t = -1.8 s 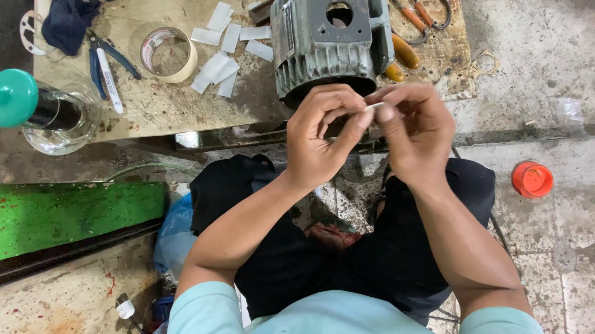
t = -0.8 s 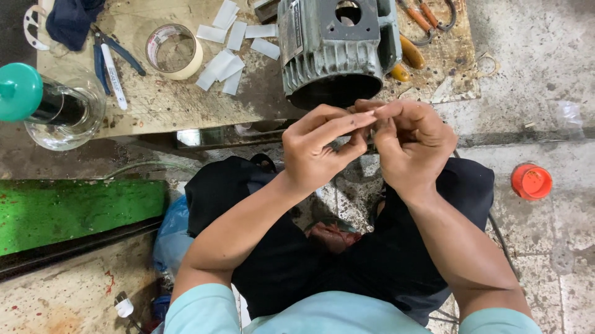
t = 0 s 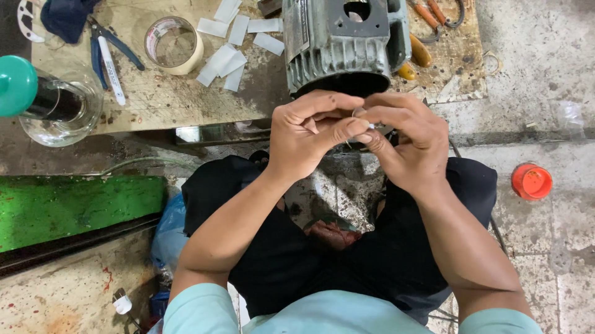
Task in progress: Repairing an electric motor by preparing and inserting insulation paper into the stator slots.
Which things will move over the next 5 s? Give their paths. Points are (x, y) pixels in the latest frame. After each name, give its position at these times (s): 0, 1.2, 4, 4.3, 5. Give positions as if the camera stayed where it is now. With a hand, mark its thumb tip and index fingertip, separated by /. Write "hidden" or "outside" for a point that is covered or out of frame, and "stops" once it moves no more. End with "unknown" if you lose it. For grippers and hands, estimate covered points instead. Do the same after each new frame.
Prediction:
gray finned motor housing: (345, 45) (325, 40) (351, 37) (334, 39) (334, 39)
white insulation paper strip: (232, 64) (232, 64) (232, 64) (229, 64) (220, 64)
left hand: (362, 125)/(358, 103) (403, 31)/(372, 6) (422, 11)/(400, 3) outside (228, 68)/(222, 55)
right hand: (357, 126)/(363, 111) (361, 77)/(360, 72) (359, 70)/(365, 74) (430, 46)/(453, 20) (392, 56)/(400, 26)

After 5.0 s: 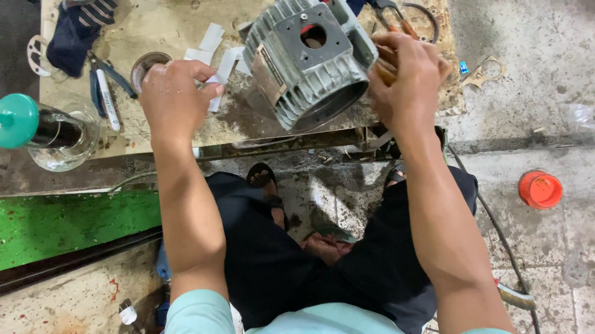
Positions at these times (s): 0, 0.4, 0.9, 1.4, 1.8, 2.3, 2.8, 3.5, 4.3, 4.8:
white insulation paper strip: (208, 83) (189, 40) (330, 135) (354, 146) (358, 147) (356, 138) (350, 140) (344, 134) (341, 128) (339, 145)
yellow-handled long-nose pliers: (386, 63) (444, 34) (440, 127) (425, 152) (423, 133) (409, 141) (399, 138) (399, 133) (379, 142) (403, 144)
left hand: (218, 85)/(211, 74) (195, 41)/(193, 28) (335, 137)/(339, 106) (354, 152)/(362, 133) (352, 149)/(359, 134) (351, 144)/(352, 130) (346, 144)/(353, 129) (345, 133)/(346, 125) (339, 138)/(339, 121) (349, 148)/(345, 136)
right hand: (376, 68)/(382, 39) (462, 29)/(461, 7) (386, 119)/(393, 100) (380, 151)/(394, 144) (383, 143)/(383, 133) (367, 141)/(372, 129) (361, 130)/(365, 131) (357, 141)/(360, 134) (358, 147)/(364, 124) (348, 147)/(365, 134)

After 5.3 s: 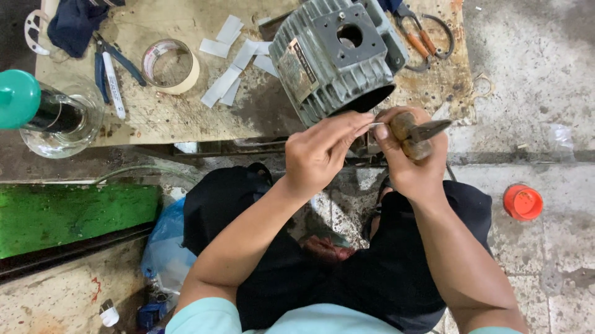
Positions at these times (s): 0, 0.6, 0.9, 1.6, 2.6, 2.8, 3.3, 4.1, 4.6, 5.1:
white insulation paper strip: (373, 125) (365, 109) (377, 129) (379, 125) (386, 125) (385, 126) (383, 129) stops
yellow-handled long-nose pliers: (413, 135) (401, 112) (425, 132) (415, 140) (420, 141) (410, 146) (419, 143) (418, 143) (417, 152) (414, 141)
left hand: (359, 126)/(367, 118) (361, 111)/(369, 98) (373, 125)/(377, 118) (373, 131)/(379, 121) (384, 124)/(384, 116) (375, 121)/(382, 119) (382, 126)/(385, 121) (377, 129)/(377, 125) (376, 135)/(376, 139) (371, 127)/(372, 125)
right hand: (380, 130)/(385, 135) (374, 105)/(379, 118) (384, 128)/(385, 126) (387, 124)/(387, 124) (390, 127)/(393, 128) (386, 126)/(386, 126) (388, 126)/(391, 129) (389, 133)/(389, 132) (386, 144)/(389, 143) (389, 133)/(390, 128)

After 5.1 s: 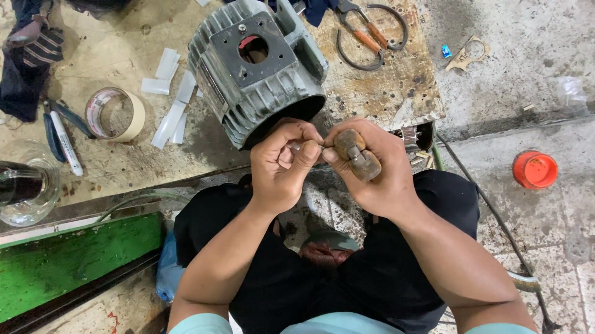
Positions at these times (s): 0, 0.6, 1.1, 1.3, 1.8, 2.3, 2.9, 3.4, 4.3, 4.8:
white insulation paper strip: (323, 146) (319, 139) (317, 134) (316, 131) (300, 129) (302, 135) (302, 142) (298, 138) (314, 132) (334, 153)
yellow-handled long-nose pliers: (357, 155) (355, 153) (347, 148) (344, 147) (345, 150) (345, 153) (340, 150) (341, 145) (353, 45) (355, 53)
left hand: (313, 144)/(318, 140) (318, 143)/(319, 137) (314, 135)/(312, 121) (312, 133)/(311, 119) (305, 137)/(301, 117) (305, 144)/(301, 123) (305, 147)/(306, 132) (299, 142)/(295, 126) (317, 137)/(317, 119) (323, 152)/(323, 132)
right hand: (330, 149)/(328, 145) (329, 145)/(326, 141) (337, 163)/(329, 136) (335, 163)/(328, 131) (334, 166)/(327, 136) (324, 160)/(331, 135) (321, 158)/(328, 134) (322, 157)/(327, 116) (342, 69)/(358, 45) (337, 152)/(340, 135)

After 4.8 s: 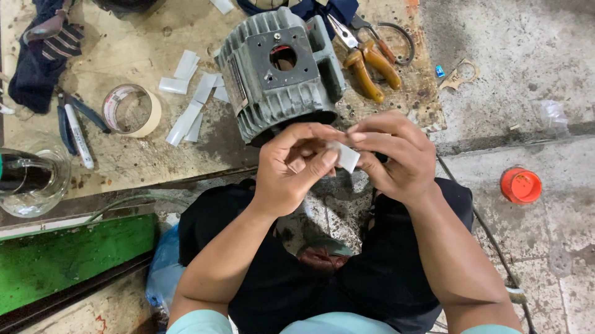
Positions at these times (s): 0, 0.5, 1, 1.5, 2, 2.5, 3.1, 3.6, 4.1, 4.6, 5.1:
white insulation paper strip: (345, 156) (342, 146) (337, 138) (334, 147) (331, 155) (340, 142) (341, 143) (343, 136) (331, 144) (337, 150) (334, 141)
left hand: (335, 155)/(336, 136) (342, 151)/(341, 143) (338, 150)/(336, 144) (335, 149)/(340, 143) (332, 156)/(323, 159) (335, 147)/(336, 139) (339, 150)/(337, 141) (331, 145)/(330, 129) (334, 159)/(330, 136) (332, 156)/(326, 142) (294, 170)/(302, 153)
right hand: (347, 155)/(351, 139) (348, 142)/(350, 139) (347, 145)/(351, 135) (358, 138)/(347, 135) (338, 150)/(343, 142) (346, 138)/(348, 137) (351, 143)/(347, 141) (343, 142)/(351, 121) (332, 156)/(331, 145) (330, 162)/(336, 138) (334, 147)/(339, 138)

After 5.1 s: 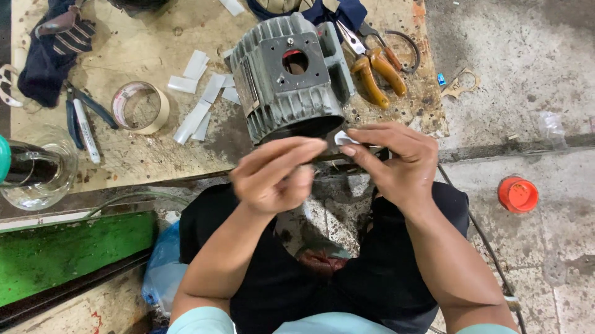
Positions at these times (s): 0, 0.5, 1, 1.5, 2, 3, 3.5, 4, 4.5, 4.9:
white insulation paper strip: (345, 139) (307, 120) hidden hidden hidden hidden hidden hidden hidden hidden
left hand: (306, 167)/(313, 150) (295, 109)/(235, 41) (298, 114)/(227, 57) (301, 112)/(232, 55) (298, 113)/(232, 54) (297, 116)/(240, 53) (301, 116)/(240, 53) (300, 116)/(240, 53) (274, 101)/(232, 47) (242, 65)/(251, 47)
right hand: (344, 146)/(350, 136) (319, 127)/(316, 121) (316, 119)/(314, 105) (314, 118)/(322, 103) (309, 130)/(316, 111) (322, 117)/(319, 112) (322, 112)/(324, 108) (323, 114)/(327, 107) (328, 123)/(339, 132) (375, 86)/(394, 70)

